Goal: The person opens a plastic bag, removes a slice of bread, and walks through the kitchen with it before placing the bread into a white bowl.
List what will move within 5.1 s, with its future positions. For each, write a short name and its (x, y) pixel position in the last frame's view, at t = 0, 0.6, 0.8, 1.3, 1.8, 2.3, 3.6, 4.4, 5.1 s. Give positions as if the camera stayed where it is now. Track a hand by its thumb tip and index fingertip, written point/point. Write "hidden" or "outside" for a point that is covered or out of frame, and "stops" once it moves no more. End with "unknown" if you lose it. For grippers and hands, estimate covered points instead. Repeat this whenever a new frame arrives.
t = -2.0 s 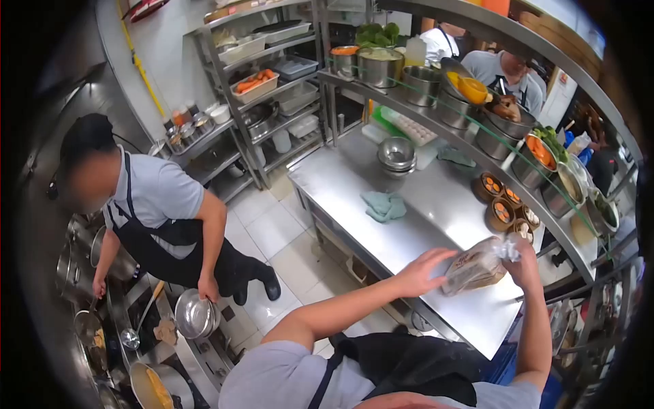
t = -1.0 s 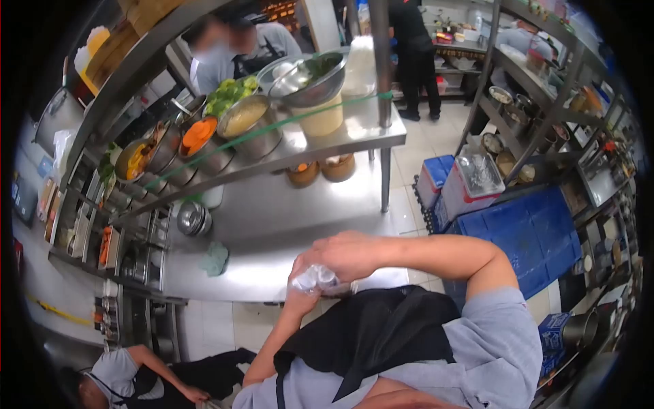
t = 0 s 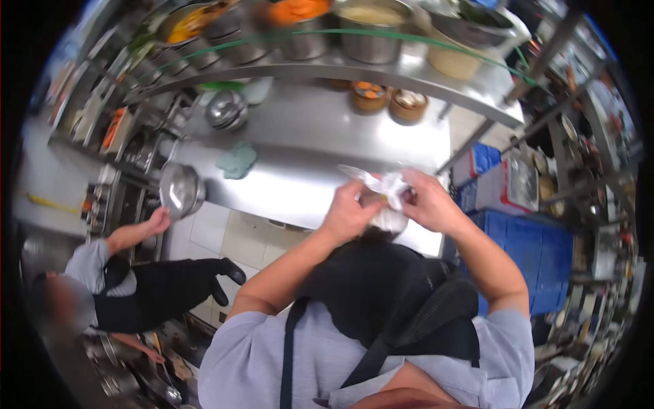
plastic bag of sliced bread: (385, 213) (380, 212) (367, 214) (365, 233) (361, 218) (359, 225) (384, 200) (414, 196) (397, 191)
left hand: (383, 203)/(379, 179) (383, 222)/(371, 179) (383, 214)/(383, 170) (385, 221)/(399, 196) (400, 225)/(420, 192) (398, 224)/(414, 204) (404, 189)/(409, 183) (460, 178)/(464, 172) (428, 174)/(445, 167)
right hand: (397, 206)/(395, 184) (387, 206)/(383, 188) (380, 224)/(371, 195) (399, 230)/(384, 208) (406, 226)/(399, 204) (409, 232)/(399, 212) (457, 250)/(459, 254) (444, 260)/(439, 260) (433, 237)/(426, 237)

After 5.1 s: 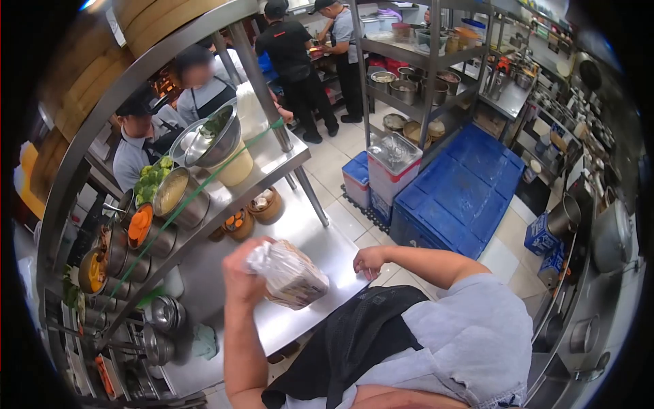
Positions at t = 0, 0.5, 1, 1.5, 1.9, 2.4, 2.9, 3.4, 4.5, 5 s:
plastic bag of sliced bread: (290, 274) (237, 176) (299, 247) (289, 271) (284, 263) (284, 263) (284, 263) (284, 263) (284, 263) (287, 275)
small yellow bag clip: hidden hidden hidden hidden (305, 282) (282, 319) (236, 383) outside hidden hidden
left hand: (269, 258)/(270, 245) (158, 43)/(153, 26) (260, 205)/(264, 193) (269, 259)/(249, 240) (269, 305)/(249, 289) (284, 323)/(284, 322) (236, 385)/(239, 385) outside (215, 381)/(217, 379) (253, 290)/(248, 273)
right hand: (358, 268)/(355, 272) (357, 267)/(356, 270) (385, 265)/(386, 269) (349, 245)/(340, 247) (309, 288)/(278, 282) (290, 321)/(255, 318) (245, 384)/(214, 376) (241, 346)/(227, 329) (285, 267)/(288, 258) (273, 263)/(273, 256)

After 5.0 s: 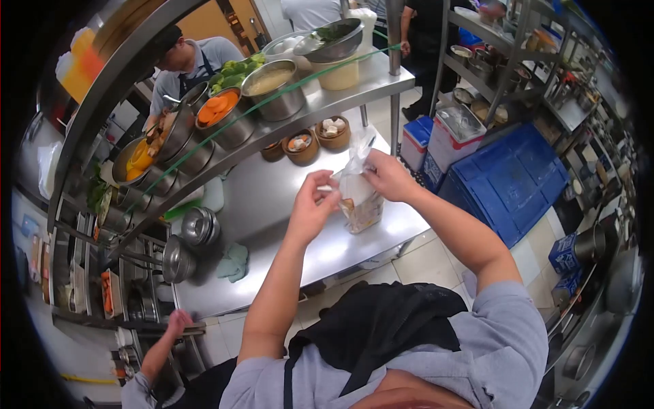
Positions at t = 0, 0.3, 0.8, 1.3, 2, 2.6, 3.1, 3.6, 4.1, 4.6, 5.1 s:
plastic bag of sliced bread: (360, 196) (362, 199) (354, 187) (354, 176) (375, 177) (354, 180) (322, 208) (313, 202) (334, 205) (321, 216) (325, 220)
left hand: (339, 193)/(336, 176) (348, 169)/(351, 172) (299, 157)/(304, 158) (316, 147)/(315, 143) (346, 148)/(357, 143) (298, 165)/(276, 144) (305, 186)/(301, 176) (291, 179)/(284, 177) (324, 200)/(314, 183) (301, 207)/(296, 197) (268, 231)/(266, 227)
right hand: (362, 172)/(362, 166) (365, 181)/(367, 170) (365, 145)/(367, 141) (376, 131)/(375, 125) (382, 141)/(371, 133) (355, 145)/(349, 142) (312, 168)/(306, 165) (306, 166)/(300, 146) (335, 179)/(329, 174) (311, 198)/(309, 192) (293, 239)/(281, 222)

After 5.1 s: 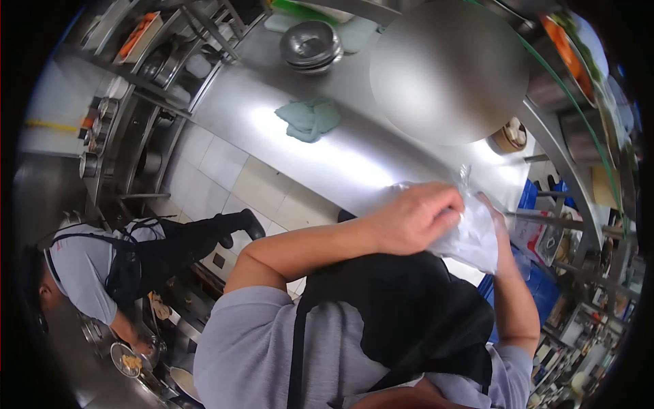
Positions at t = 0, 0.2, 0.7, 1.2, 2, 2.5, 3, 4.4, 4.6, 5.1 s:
plastic bag of sliced bread: (465, 230) (451, 237) (467, 242) (487, 246) (513, 263) (515, 271) (502, 265) (492, 248) (492, 252) (499, 258)
left hand: (455, 221)/(454, 210) (447, 248)/(442, 232) (456, 247)/(450, 237) (483, 223)/(485, 216) (514, 241)/(532, 207) (540, 266)/(512, 251) (492, 258)/(496, 248) (476, 224)/(489, 217) (474, 227)/(491, 218) (476, 250)/(503, 229)
right hand: (450, 240)/(456, 207) (448, 253)/(453, 237) (480, 258)/(483, 246) (502, 247)/(507, 237) (516, 259)/(524, 251) (515, 258)/(524, 250) (509, 262)/(519, 250) (503, 259)/(504, 249) (505, 269)/(510, 260) (511, 281)/(518, 267)

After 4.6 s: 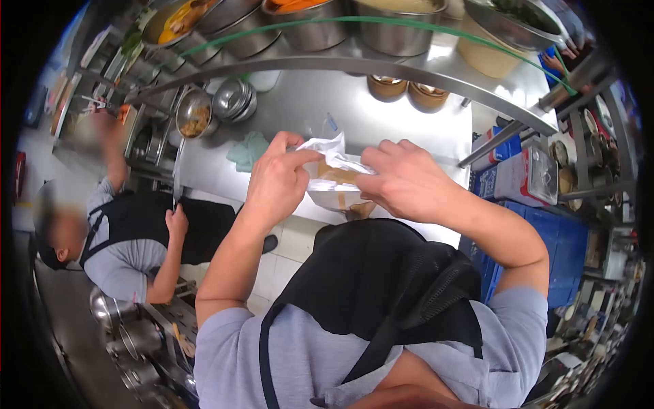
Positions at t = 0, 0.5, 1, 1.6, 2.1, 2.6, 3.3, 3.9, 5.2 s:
plastic bag of sliced bread: (337, 184) (332, 183) (358, 169) (343, 178) (368, 191) (373, 190) (375, 188) (365, 186) (362, 192)
left hand: (297, 169)/(317, 155) (294, 183)/(315, 157) (325, 188)/(351, 154) (323, 161)/(332, 155) (346, 165)/(356, 169) (354, 159)/(362, 165) (353, 157)/(363, 159) (347, 157)/(357, 157) (336, 164)/(353, 169)
right hand: (375, 198)/(372, 185) (375, 205)/(367, 185) (364, 193)/(364, 194) (348, 187)/(352, 183) (375, 205)/(366, 193) (385, 203)/(370, 185) (381, 202)/(369, 178) (386, 204)/(376, 193) (374, 213)/(376, 205)

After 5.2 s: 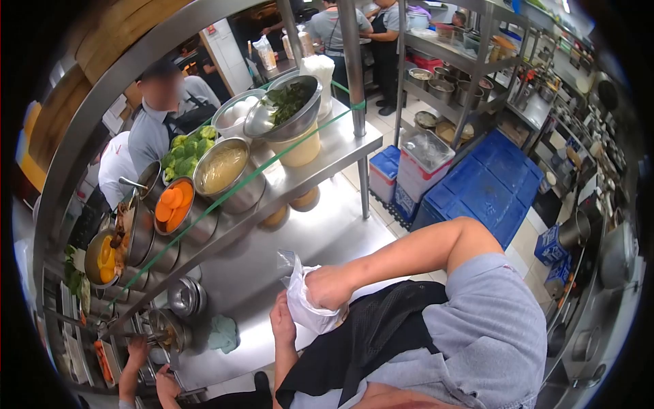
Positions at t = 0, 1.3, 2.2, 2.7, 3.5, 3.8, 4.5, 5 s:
plastic bag of sliced bread: (310, 302) (326, 291) (300, 287) (295, 275) (308, 275) stops
slices of white bread: hidden (341, 281) (430, 271) (435, 291) (468, 289) (474, 294) (415, 382) (486, 364)
left hand: (280, 299)/(294, 292) (308, 287)/(308, 287) (278, 276)/(273, 262) (271, 263)/(261, 251) (313, 285)/(271, 280) (355, 322)/(318, 323) (409, 390)/(405, 370) (490, 367)/(473, 352)
right hand: (327, 307)/(324, 302) (358, 285)/(338, 268) (431, 271)/(435, 259) (437, 290)/(441, 279) (471, 289)/(470, 279) (476, 295)/(476, 284) (437, 391)/(428, 392) (492, 377)/(493, 353)

